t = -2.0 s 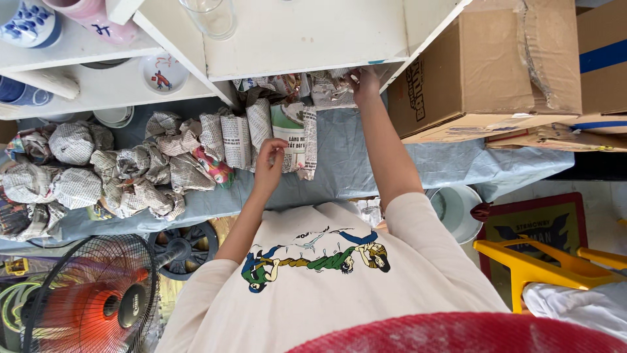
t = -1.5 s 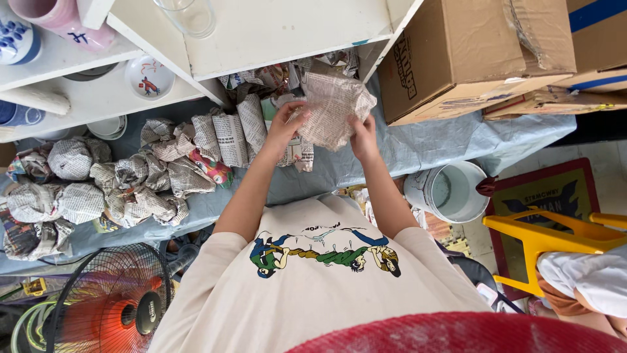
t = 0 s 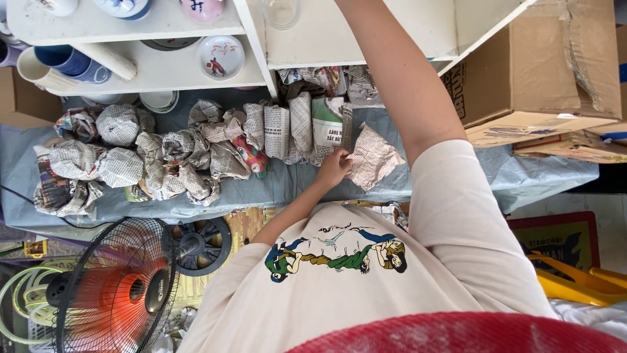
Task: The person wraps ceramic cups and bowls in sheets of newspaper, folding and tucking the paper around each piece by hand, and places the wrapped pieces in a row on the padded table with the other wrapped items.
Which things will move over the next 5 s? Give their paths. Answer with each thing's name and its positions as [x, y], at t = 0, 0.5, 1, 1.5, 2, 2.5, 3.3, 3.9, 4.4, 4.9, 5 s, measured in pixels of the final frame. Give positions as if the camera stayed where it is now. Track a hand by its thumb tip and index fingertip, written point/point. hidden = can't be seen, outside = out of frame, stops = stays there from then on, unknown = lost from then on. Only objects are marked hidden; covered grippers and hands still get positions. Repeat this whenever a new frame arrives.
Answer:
small newspaper piece: [373, 157] [370, 157] [375, 157] [395, 141] [358, 142] [374, 149] [374, 138] [374, 134] [371, 133] [367, 134] [366, 134]
small clear glass: hidden hidden [383, 42] [436, 157] [412, 154] [370, 144] hidden hidden hidden hidden hidden
left hand: [356, 158]/[351, 151] [352, 160]/[349, 153] [357, 163]/[361, 157] [384, 150]/[385, 144] [359, 167]/[356, 161] [359, 176]/[357, 170] [356, 161]/[349, 148] [363, 157]/[366, 150] [365, 159]/[365, 144] [365, 155]/[363, 138] [364, 154]/[362, 139]

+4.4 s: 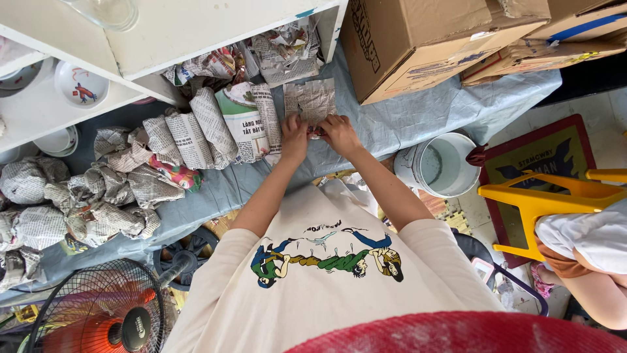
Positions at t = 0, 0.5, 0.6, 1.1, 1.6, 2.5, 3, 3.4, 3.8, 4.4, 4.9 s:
left hand: [314, 134]/[308, 119] [312, 131]/[304, 114] [309, 131]/[302, 115] [305, 127]/[302, 108] [314, 127]/[304, 107] [303, 104]/[300, 106] [304, 100]/[297, 103] [302, 96]/[297, 103] [302, 96]/[296, 104] [304, 90]/[297, 99] [316, 105]/[313, 109]
right hand: [321, 139]/[317, 125] [320, 135]/[314, 123] [320, 134]/[313, 124] [312, 123]/[308, 115] [309, 120]/[305, 103] [317, 113]/[313, 95] [325, 105]/[333, 87] [329, 106]/[344, 91] [330, 98]/[333, 83] [324, 116]/[323, 90] [320, 127]/[322, 118]

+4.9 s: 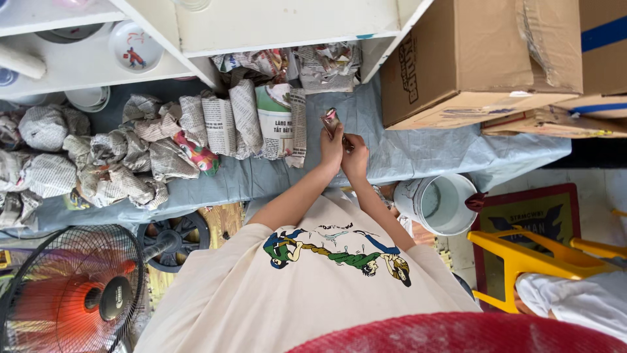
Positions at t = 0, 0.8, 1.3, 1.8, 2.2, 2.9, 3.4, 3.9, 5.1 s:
small newspaper piece: [331, 124] [147, 168] [92, 153] [99, 148] [79, 148] [70, 162] stops
large newspaper sheet with red print: hidden hidden hidden hidden hidden hidden [350, 60] [339, 70] [344, 121]
left hand: [342, 119]/[336, 122] [168, 163]/[162, 161] [110, 158]/[94, 155] [123, 153]/[101, 154] [99, 142]/[78, 136] [287, 111]/[289, 106] [312, 74]/[313, 69] [334, 59]/[329, 45] [335, 79]/[329, 82]
right hand: [340, 141]/[343, 133] [210, 184]/[199, 171] [202, 181]/[197, 175] [207, 182]/[204, 175] [260, 134]/[256, 127] [332, 61]/[330, 64] [342, 31]/[352, 24] [342, 66]/[346, 56] [368, 132]/[363, 121]

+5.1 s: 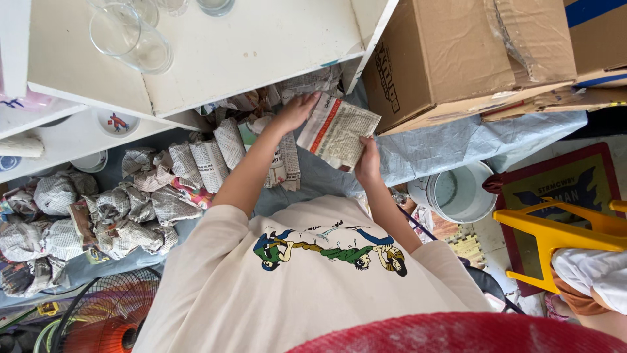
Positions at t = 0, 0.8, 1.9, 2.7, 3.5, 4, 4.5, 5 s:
large newspaper sheet with red print: [337, 130] [330, 141] [338, 136] [325, 124] [255, 134] [268, 152] [351, 165] [347, 145]
tall clear drinking glass: [130, 39] [130, 39] [130, 39] [130, 39] [130, 39] [147, 44] [275, 96] [353, 154]
left hand: [321, 91]/[316, 93] [306, 130]/[318, 134] [342, 173]/[333, 148] [268, 127]/[268, 120] [220, 150]/[223, 148] [234, 157]/[237, 154] [325, 151]/[325, 147] [309, 129]/[305, 130]
right hand: [363, 138]/[357, 127] [315, 180]/[330, 148] [359, 128]/[351, 122] [390, 114]/[388, 115] [289, 97]/[291, 78] [141, 42]/outside [272, 103]/[299, 52] [338, 165]/[361, 135]

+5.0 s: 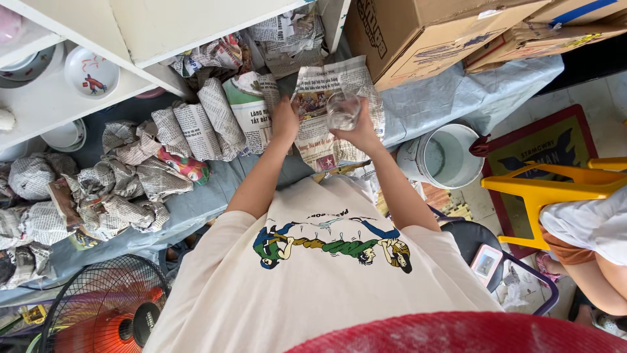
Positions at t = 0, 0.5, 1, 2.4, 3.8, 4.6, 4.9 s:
large newspaper sheet with red print: [335, 113] [328, 108] [333, 104] [336, 108] [318, 116] stops
tall clear drinking glass: [343, 110] [320, 112] hidden hidden hidden hidden hidden
left hand: [296, 99]/[292, 100] [304, 120]/[304, 121] [316, 111]/[311, 98] [313, 102]/[311, 98] [315, 107]/[309, 109] [313, 99]/[313, 105] [316, 89]/[320, 103]
right hand: [328, 129]/[348, 95] [316, 127]/[336, 107] [334, 110]/[335, 97] [356, 118]/[357, 112] [317, 99]/[322, 92] [313, 123]/[313, 94] [320, 134]/[316, 100]

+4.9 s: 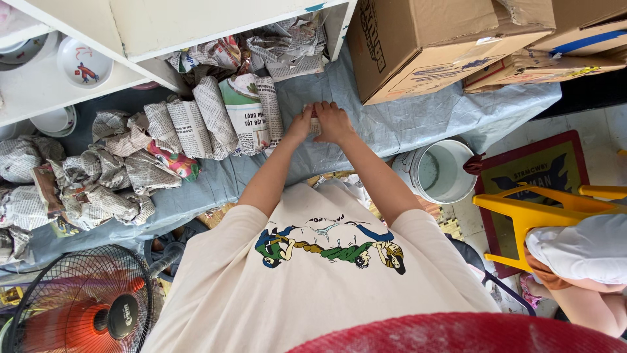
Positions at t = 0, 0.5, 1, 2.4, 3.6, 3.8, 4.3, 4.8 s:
large newspaper sheet with red print: [313, 126] [316, 121] [266, 147] outside outside outside outside outside
left hand: [314, 95]/[318, 108] [292, 122]/[314, 122] [248, 132]/[261, 125] outside outside outside outside [213, 128]/[216, 114]
right hand: [315, 139]/[314, 105] [308, 141]/[318, 109] [266, 171]/[250, 123] [224, 143]/[211, 124] [223, 140]/[219, 131] [215, 140]/[209, 131] [261, 100]/[260, 88] [275, 47]/[290, 36]

